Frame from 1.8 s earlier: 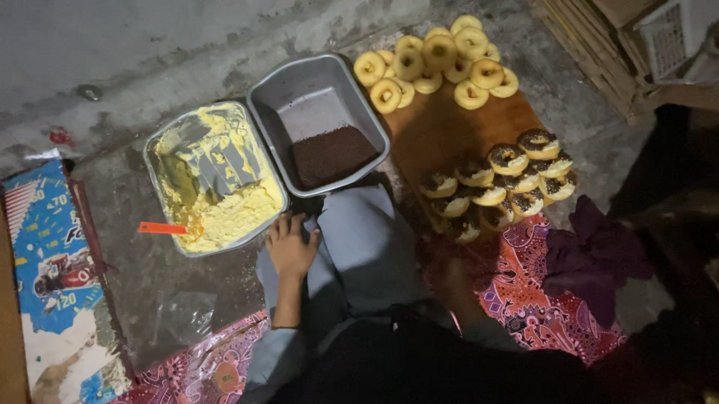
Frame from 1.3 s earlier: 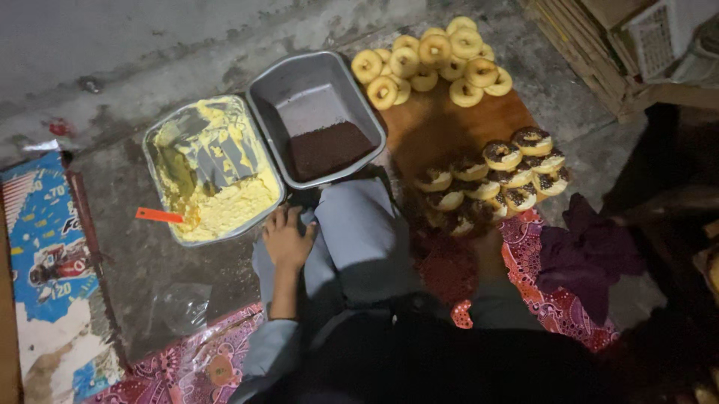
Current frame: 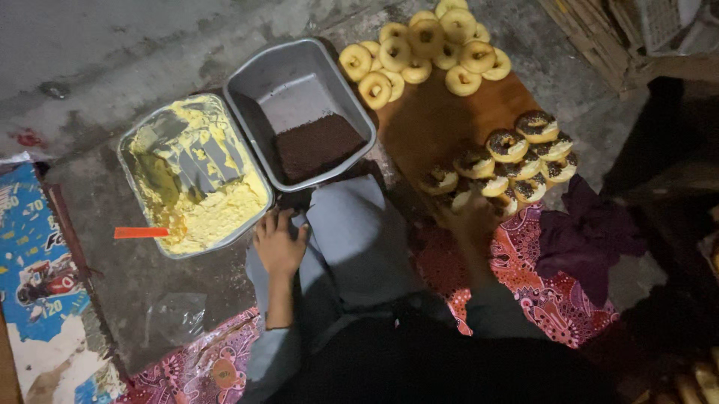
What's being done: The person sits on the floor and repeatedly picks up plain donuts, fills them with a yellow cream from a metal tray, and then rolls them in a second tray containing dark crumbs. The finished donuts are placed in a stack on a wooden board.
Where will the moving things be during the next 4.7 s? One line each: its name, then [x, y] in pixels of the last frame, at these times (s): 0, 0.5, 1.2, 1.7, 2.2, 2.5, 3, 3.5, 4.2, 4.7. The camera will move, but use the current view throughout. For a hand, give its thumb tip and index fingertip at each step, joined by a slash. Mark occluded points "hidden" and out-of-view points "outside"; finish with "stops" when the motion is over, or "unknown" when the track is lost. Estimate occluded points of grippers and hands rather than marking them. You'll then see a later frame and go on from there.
ring donut: [374, 90] [374, 90] [374, 90] [374, 90] [365, 77] [338, 62] [342, 71] [247, 251] [136, 241] [113, 247]
ring donut: [355, 61] [355, 61] [355, 61] [355, 61] [355, 61] [355, 61] [357, 87] [239, 258] [204, 290] [190, 273]
left hand: [306, 226]/[291, 210] [306, 227]/[292, 210] [309, 224]/[295, 207] [308, 227]/[293, 210] [309, 302]/[284, 284] [308, 311]/[272, 306] [311, 307]/[272, 294] [260, 261]/[266, 236] [196, 295]/[218, 266] [196, 276]/[205, 251]
right hand: [437, 207]/[472, 186] [421, 184]/[448, 161] [477, 195]/[513, 173] [501, 155]/[505, 147] [379, 96]/[383, 87] [358, 82]/[361, 73] [370, 80]/[375, 70] [314, 217]/[310, 203] [206, 218]/[193, 213] [203, 226]/[188, 218]

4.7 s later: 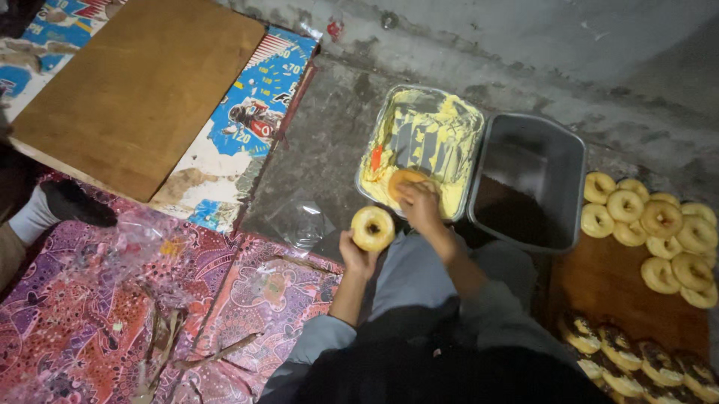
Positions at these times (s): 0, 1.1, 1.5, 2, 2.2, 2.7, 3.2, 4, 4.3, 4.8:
ring donut: [408, 185] [430, 243] [467, 248] [498, 201] [493, 204] [584, 284] [579, 318] stops
ring donut: [372, 228] [402, 246] [433, 246] [428, 262] [431, 262] [422, 258] [428, 261] [519, 203] [493, 207] [595, 286]
left hand: [350, 226]/[369, 215] [382, 227]/[407, 220] [415, 228]/[437, 222] [403, 250]/[425, 247] [403, 248]/[426, 248] [395, 243]/[418, 241] [399, 244]/[424, 243] [439, 242]/[456, 245] stops
right hand: [396, 202]/[395, 189] [429, 253]/[431, 234] [457, 270]/[466, 242] [496, 200]/[503, 188] [490, 216]/[488, 205] [585, 307]/[591, 300] [584, 325]/[593, 324] [511, 209]/[514, 202] [494, 220]/[492, 209] [607, 303]/[602, 293]

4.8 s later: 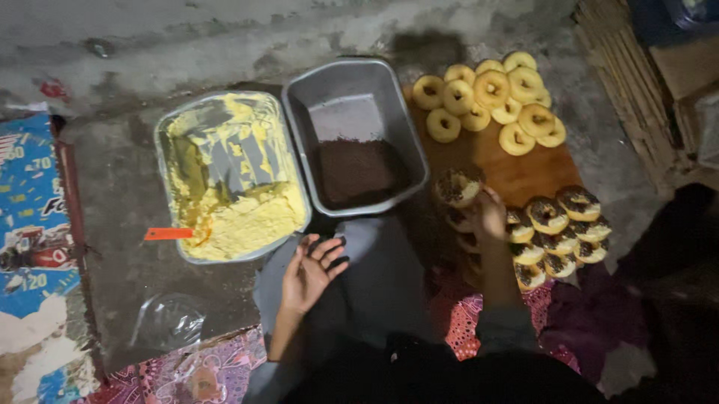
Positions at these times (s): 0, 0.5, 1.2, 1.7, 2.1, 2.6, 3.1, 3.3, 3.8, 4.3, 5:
ring donut: [457, 97] [457, 97] [457, 97] [452, 103] [469, 140] [398, 258] [366, 337] [374, 335] [350, 339] [246, 275] [236, 229]
ring donut: [443, 125] [443, 125] [443, 125] [443, 125] [491, 145] [356, 279] [331, 316] [337, 314] [317, 311] [245, 314] [244, 286]
left hand: [299, 249]/[317, 237] [272, 263]/[281, 255] [223, 258]/[231, 240] [220, 263]/[230, 244] [222, 266]/[230, 259] [343, 279]/[347, 259] [314, 297]/[337, 278] [314, 297]/[340, 279] [292, 306]/[319, 283] [223, 331]/[236, 301] [220, 298]/[235, 274]
right hand: [478, 189]/[472, 182] [469, 191]/[478, 184] [447, 125]/[452, 117] [440, 120]/[445, 109] [469, 141]/[484, 132] [373, 278]/[382, 252] [362, 322]/[356, 286] [372, 322]/[370, 292] [354, 339]/[342, 325] [268, 275]/[255, 263] [254, 237]/[236, 228]

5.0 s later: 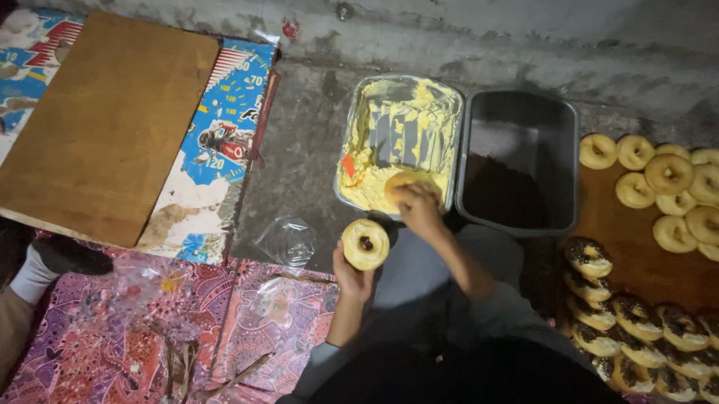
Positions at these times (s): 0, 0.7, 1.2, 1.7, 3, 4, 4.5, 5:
ring donut: [409, 189] [411, 250] [497, 263] [474, 274] [549, 221] [594, 241] stops
ring donut: [365, 244] [385, 259] [444, 279] [447, 280] [421, 260] [445, 288] [487, 201] [558, 213]
left hand: [340, 243]/[359, 230] [359, 245]/[385, 236] [414, 258]/[442, 254] [425, 262]/[448, 256] [393, 250]/[413, 247] [441, 253]/[455, 265] [454, 239]/[476, 257] [443, 235]/[466, 246]
right hand: [396, 206]/[388, 191] [417, 270]/[410, 250] [480, 285]/[489, 251] [473, 308]/[490, 276] [581, 227]/[570, 216] [503, 263]/[483, 257] [490, 194]/[492, 182] [582, 218]/[575, 206]

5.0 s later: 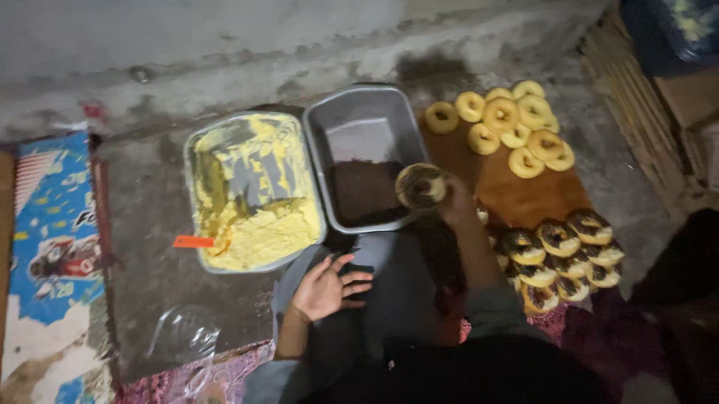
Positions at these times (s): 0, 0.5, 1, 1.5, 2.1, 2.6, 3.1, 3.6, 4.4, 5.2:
ring donut: [421, 186] [449, 168] [454, 170] [456, 171] [455, 170] [454, 176] stops
ring donut: [440, 117] [440, 117] [440, 117] [440, 117] [440, 117] [440, 117] [440, 117] [450, 102] [507, 121] [291, 300]
ring donut: [500, 114] [500, 114] [500, 114] [500, 114] [500, 114] [500, 114] [500, 114] [500, 114] [486, 131] [280, 301]
left hand: [327, 257]/[352, 257] [333, 253]/[358, 251] [333, 254]/[359, 253] [333, 255]/[359, 254] [331, 255]/[357, 253] [332, 252]/[358, 251] [331, 251]/[357, 248] [326, 251]/[353, 248] [330, 256]/[353, 249] [264, 305]/[280, 282]
right hand: [441, 182]/[432, 173] [461, 162]/[464, 156] [452, 198]/[474, 172] [444, 185]/[471, 154] [446, 179]/[470, 154] [449, 191]/[477, 162] [452, 130]/[458, 113] [460, 117]/[468, 97] [491, 122]/[511, 108] [313, 315]/[301, 290]

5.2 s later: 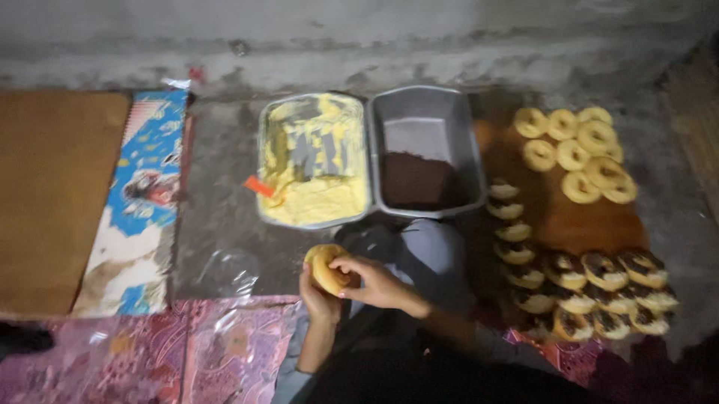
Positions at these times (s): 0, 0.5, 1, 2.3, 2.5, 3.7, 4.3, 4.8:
ring donut: [329, 266] [290, 224] [305, 224] [373, 265] [391, 242] [414, 188] [504, 175] [496, 174]
ring donut: [317, 269] [294, 249] [299, 251] [353, 268] [362, 272] [377, 272] [366, 275] [375, 273]
left hand: [303, 267]/[321, 252] [264, 254]/[287, 238] [271, 255]/[294, 238] [331, 267]/[356, 249] [332, 264]/[360, 249] [350, 264]/[374, 260] [340, 267]/[362, 261] [353, 260]/[379, 262]
right hand: [344, 285]/[339, 261] [301, 234]/[293, 218] [312, 238]/[308, 220] [374, 283]/[379, 258] [382, 270]/[389, 243] [415, 199]/[409, 191] [518, 175]/[520, 171] [484, 209]/[482, 206]

